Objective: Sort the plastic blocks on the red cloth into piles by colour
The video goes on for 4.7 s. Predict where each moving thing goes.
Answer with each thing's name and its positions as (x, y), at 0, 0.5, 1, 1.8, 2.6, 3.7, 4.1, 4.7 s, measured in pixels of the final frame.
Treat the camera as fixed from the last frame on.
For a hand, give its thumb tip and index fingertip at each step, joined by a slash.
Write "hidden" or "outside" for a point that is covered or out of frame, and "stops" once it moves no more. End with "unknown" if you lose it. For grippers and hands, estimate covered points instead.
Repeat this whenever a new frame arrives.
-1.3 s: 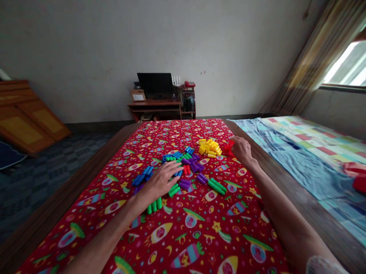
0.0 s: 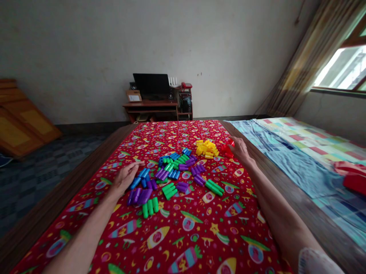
long green plastic block: (214, 187) (214, 187) (207, 187) (195, 187) (199, 191) stops
purple plastic block: hidden hidden hidden (189, 167) (239, 166) (242, 167) stops
left hand: (141, 165)/(144, 165) (138, 163)/(143, 159) (137, 164)/(145, 160) (145, 168)/(156, 166) (145, 168)/(153, 167) stops
right hand: (230, 145)/(228, 138) (189, 165)/(184, 158) (168, 161)/(169, 158) (190, 170)/(188, 162) (241, 166)/(239, 165) (233, 163)/(229, 164) (212, 156)/(209, 158) (198, 165)/(196, 165)

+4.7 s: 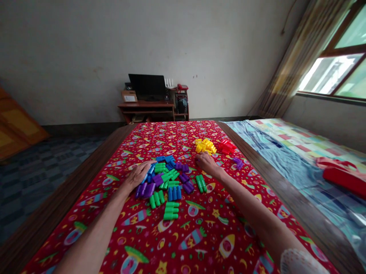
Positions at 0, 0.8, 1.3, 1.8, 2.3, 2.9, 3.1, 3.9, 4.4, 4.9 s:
purple plastic block: (182, 167) (182, 167) (182, 167) (183, 168) (185, 168) (190, 165) (189, 162) hidden hidden hidden
left hand: (150, 164)/(156, 164) (183, 178)/(191, 169) (193, 183)/(194, 174) (196, 179)/(192, 172) (193, 173)/(190, 164) (194, 170)/(191, 162) (199, 165)/(196, 161) (192, 159)/(188, 155) (182, 164)/(184, 161) (158, 187)/(159, 179)
right hand: (198, 161)/(196, 161) (213, 158)/(210, 157) (213, 159)/(207, 153) (234, 160)/(232, 159) (206, 164)/(202, 157) (215, 158)/(211, 155) (198, 174)/(189, 167) (200, 171)/(195, 161) (227, 160)/(225, 162) (219, 164)/(217, 158)

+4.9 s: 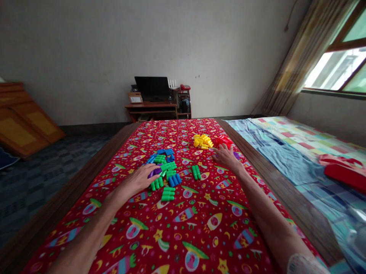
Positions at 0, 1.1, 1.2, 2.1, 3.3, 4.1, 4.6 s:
long blue plastic block: hidden hidden hidden hidden hidden (170, 163) (175, 170)
purple plastic block: (156, 172) (166, 164) (173, 168) (226, 145) hidden hidden hidden
purple plastic block: hidden hidden hidden (156, 171) (156, 171) (172, 167) (182, 165)
left hand: (158, 175)/(159, 169) (166, 168)/(166, 169) (170, 172)/(172, 170) (149, 178)/(150, 173) (157, 166)/(159, 164) (175, 171)/(171, 160) (177, 172)/(178, 169)
right hand: (214, 156)/(213, 152) (184, 169)/(180, 162) (181, 172)/(177, 165) (228, 145)/(228, 147) (225, 151)/(225, 152) (175, 181)/(168, 169) (181, 169)/(182, 170)

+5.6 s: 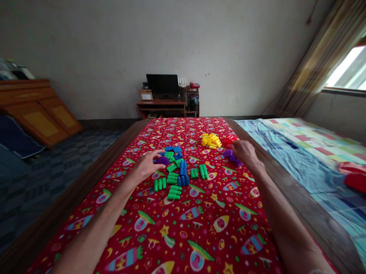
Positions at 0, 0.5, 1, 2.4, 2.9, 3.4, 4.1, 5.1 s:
long green plastic block: (204, 171) (204, 171) (204, 171) (204, 171) (204, 171) (204, 171) (204, 171) (199, 161)
purple ridged plastic block: (161, 161) (203, 157) (229, 153) hidden hidden hidden hidden hidden
purple plastic block: hidden hidden hidden (192, 161) (237, 155) hidden hidden hidden
left hand: (165, 165)/(165, 153) (183, 171)/(184, 165) (172, 164)/(176, 164) (187, 166)/(190, 153) (175, 159)/(177, 153) (172, 158)/(174, 157) (164, 157)/(168, 157) (185, 163)/(187, 159)
right hand: (232, 146)/(231, 150) (201, 160)/(197, 160) (237, 153)/(235, 158) (197, 165)/(196, 167) (237, 153)/(240, 157) (218, 156)/(217, 155) (230, 156)/(226, 158) (200, 166)/(196, 153)

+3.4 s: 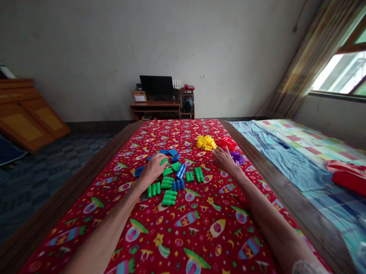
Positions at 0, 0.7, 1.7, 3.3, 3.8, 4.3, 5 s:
long green plastic block: (199, 174) (199, 174) (195, 164) (207, 161) hidden hidden hidden
short green plastic block: (190, 177) (190, 177) (190, 177) (191, 178) (205, 166) stops
green plastic block: (176, 167) (176, 167) hidden hidden (174, 166) (175, 160) (207, 156)
left hand: (166, 161)/(169, 160) (159, 161)/(163, 160) (180, 166)/(183, 162) (179, 176)/(183, 167) (174, 168)/(175, 164) (177, 164)/(177, 158) (165, 166)/(166, 160)
right hand: (214, 158)/(212, 157) (225, 157)/(221, 160) (196, 169)/(191, 156) (192, 173)/(195, 177) (204, 161)/(202, 158) (196, 163)/(193, 160) (213, 157)/(214, 162)

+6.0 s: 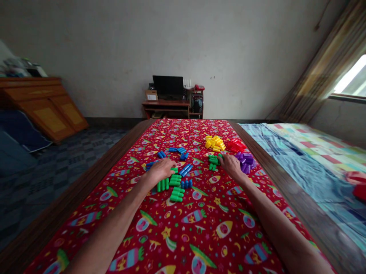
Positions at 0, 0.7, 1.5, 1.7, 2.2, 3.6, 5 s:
green four-tube block: (163, 185) (163, 185) (163, 185) (163, 185) (164, 185) (210, 150) hidden
green plastic block: (174, 170) (199, 161) hidden hidden hidden hidden hidden
green plastic block: hidden hidden (188, 163) (197, 160) (221, 158) hidden hidden
left hand: (172, 171)/(174, 168) (185, 163)/(187, 157) (186, 168)/(192, 156) (190, 168)/(195, 154) (162, 182)/(165, 177) (191, 169)/(191, 163) (178, 179)/(180, 175)
right hand: (220, 157)/(221, 161) (202, 163)/(202, 165) (196, 165)/(194, 163) (200, 162)/(199, 162) (224, 157)/(225, 160) (212, 152)/(209, 151) (189, 178)/(186, 175)

